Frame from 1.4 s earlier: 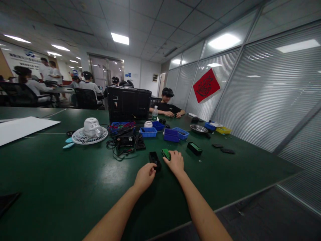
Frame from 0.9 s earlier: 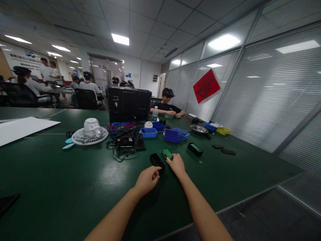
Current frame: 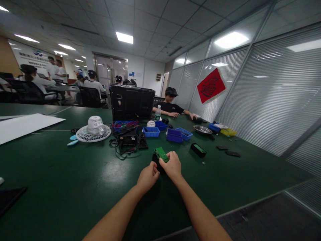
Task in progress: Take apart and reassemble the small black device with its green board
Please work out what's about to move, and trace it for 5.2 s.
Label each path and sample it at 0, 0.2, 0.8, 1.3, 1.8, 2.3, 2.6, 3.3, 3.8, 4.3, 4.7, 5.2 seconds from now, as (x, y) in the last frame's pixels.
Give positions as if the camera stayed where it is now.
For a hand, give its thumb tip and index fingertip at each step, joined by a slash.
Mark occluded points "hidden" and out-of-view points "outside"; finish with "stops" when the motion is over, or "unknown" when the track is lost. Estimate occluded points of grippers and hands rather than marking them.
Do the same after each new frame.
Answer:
black plastic device casing: (157, 161) (157, 160) (157, 161) (156, 162) (157, 161) (159, 162) (154, 162) (147, 163) (113, 165) (71, 161) (81, 161) (114, 165)
green circuit board assembly: (161, 155) (161, 156) (161, 157) (160, 158) (160, 159) (159, 161) (154, 162) (147, 163) (111, 164) (70, 160) (80, 160) (113, 164)
left hand: (157, 173)/(157, 169) (157, 173)/(158, 168) (157, 173)/(158, 166) (157, 173)/(159, 165) (157, 173)/(159, 166) (155, 169)/(154, 160) (156, 167)/(152, 157) (147, 171)/(142, 156) (111, 171)/(103, 158) (77, 161)/(56, 158) (85, 162)/(69, 156) (113, 168)/(108, 162)
right hand: (162, 158)/(167, 158) (161, 160)/(166, 159) (161, 161)/(166, 160) (161, 161)/(165, 161) (160, 162)/(164, 159) (165, 158)/(161, 160) (159, 160)/(157, 163) (159, 162)/(157, 162) (158, 163)/(157, 163) stops

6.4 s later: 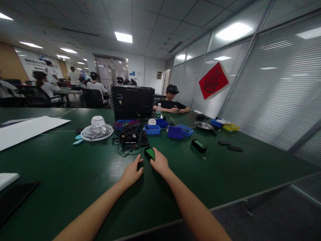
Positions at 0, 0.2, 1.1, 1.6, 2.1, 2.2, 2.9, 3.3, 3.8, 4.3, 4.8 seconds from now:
black plastic device casing: (149, 155) (162, 151) (173, 151) (174, 150) (179, 150) (179, 150) (181, 146) (175, 142) (164, 150) (163, 151) (160, 154)
green circuit board assembly: (151, 153) (163, 149) hidden hidden hidden hidden (179, 152) stops
left hand: (141, 169)/(140, 154) (142, 164)/(140, 153) (141, 165)/(140, 153) (141, 165)/(140, 153) (141, 165)/(140, 154) (141, 165)/(140, 154) (141, 165)/(140, 153) (141, 165)/(140, 153) (141, 165)/(140, 153) (146, 165)/(146, 155) (159, 163)/(160, 159)
right hand: (152, 160)/(154, 148) (163, 155)/(166, 146) (174, 150)/(178, 151) (175, 150)/(178, 149) (184, 147)/(182, 151) (185, 146)/(183, 151) (181, 146)/(185, 146) (175, 148)/(179, 140) (162, 161)/(158, 157) (161, 157)/(161, 151) (179, 146)/(182, 145)

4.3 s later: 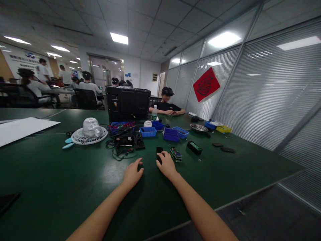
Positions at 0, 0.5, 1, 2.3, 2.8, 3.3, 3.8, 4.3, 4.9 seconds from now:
black plastic device casing: (160, 153) (156, 157) (155, 159) stops
green circuit board assembly: (176, 155) (174, 153) (167, 153) (160, 149) (159, 152) (159, 153) (159, 154) (156, 157) (155, 159)
left hand: (142, 169)/(142, 158) (155, 166)/(156, 162) (154, 167)/(156, 167) (157, 172)/(162, 166) (156, 171)/(157, 166) (156, 171)/(157, 166) (156, 172)/(157, 167) (156, 171)/(157, 166) (149, 167)/(151, 160)
right hand: (158, 160)/(157, 154) (175, 149)/(178, 148) (167, 153)/(170, 150) (162, 152)/(163, 154) (160, 155)/(163, 156) (159, 156)/(163, 156) (158, 157)/(163, 157) (161, 154)/(163, 152) (159, 155)/(158, 162)

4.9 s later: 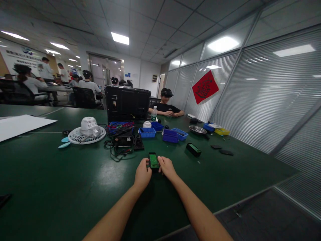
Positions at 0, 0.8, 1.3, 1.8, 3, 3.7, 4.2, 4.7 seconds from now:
black plastic device casing: (154, 161) (153, 161) (145, 161) (135, 165) (77, 167) (116, 167) (143, 162) (149, 162)
green circuit board assembly: (154, 160) (153, 160) (145, 160) (135, 164) (76, 166) (115, 166) (143, 162) (150, 164)
left hand: (148, 169)/(150, 161) (151, 169)/(150, 160) (147, 166)/(144, 158) (136, 171)/(134, 161) (81, 167)/(60, 163) (116, 171)/(109, 162) (148, 166)/(140, 158) (145, 162)/(146, 158)
right hand: (159, 157)/(157, 163) (159, 156)/(157, 162) (152, 162)/(148, 166) (157, 159)/(155, 162) (156, 160)/(155, 162) (156, 161)/(154, 163) (157, 160)/(155, 162) (149, 168)/(149, 158)

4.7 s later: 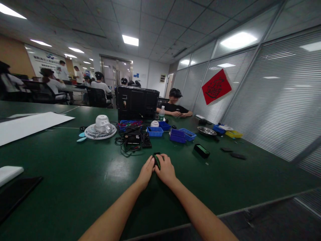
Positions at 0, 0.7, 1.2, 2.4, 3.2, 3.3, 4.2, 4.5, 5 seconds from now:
black plastic device casing: (157, 160) (172, 155) (176, 154) (172, 152) (167, 157) stops
green circuit board assembly: (157, 161) hidden hidden hidden (180, 155) (180, 156) (179, 155) (176, 155) (179, 150)
left hand: (153, 159)/(153, 156) (151, 158)/(153, 159) (151, 158)/(153, 160) (152, 159)/(154, 161) (155, 161)/(155, 163) (157, 163)/(157, 163) (170, 172)/(173, 163) (169, 171)/(173, 162) (168, 171)/(171, 162)
right hand: (156, 166)/(156, 156) (173, 155)/(176, 152) (180, 153)/(180, 155) (176, 158)/(171, 149) (186, 151)/(185, 151) (185, 152)/(187, 155) (183, 154)/(187, 157) (176, 158)/(180, 155) (179, 152)/(182, 153)

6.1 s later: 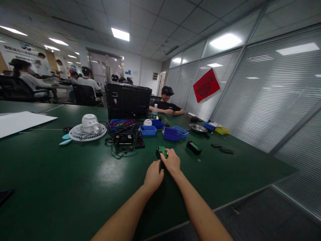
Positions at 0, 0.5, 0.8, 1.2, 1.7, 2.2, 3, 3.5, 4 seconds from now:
black plastic device casing: (160, 156) (161, 155) (161, 157) (154, 157) (148, 159) (117, 167) (79, 160) (72, 161) (93, 165)
green circuit board assembly: (162, 152) (162, 154) (161, 155) (154, 158) (148, 159) (116, 166) (79, 159) (71, 160) (93, 164)
left hand: (162, 170)/(162, 161) (162, 170)/(162, 162) (161, 169)/(160, 160) (158, 165)/(154, 155) (150, 167)/(146, 156) (115, 177)/(112, 161) (86, 161)/(64, 158) (77, 164)/(61, 165) (98, 168)/(84, 159)
right hand: (162, 154)/(165, 150) (160, 155)/(164, 152) (166, 153)/(164, 152) (158, 156)/(156, 156) (159, 155)/(155, 159) (157, 158)/(155, 160) (147, 158)/(147, 162) (127, 170)/(125, 171) (132, 166)/(130, 167)

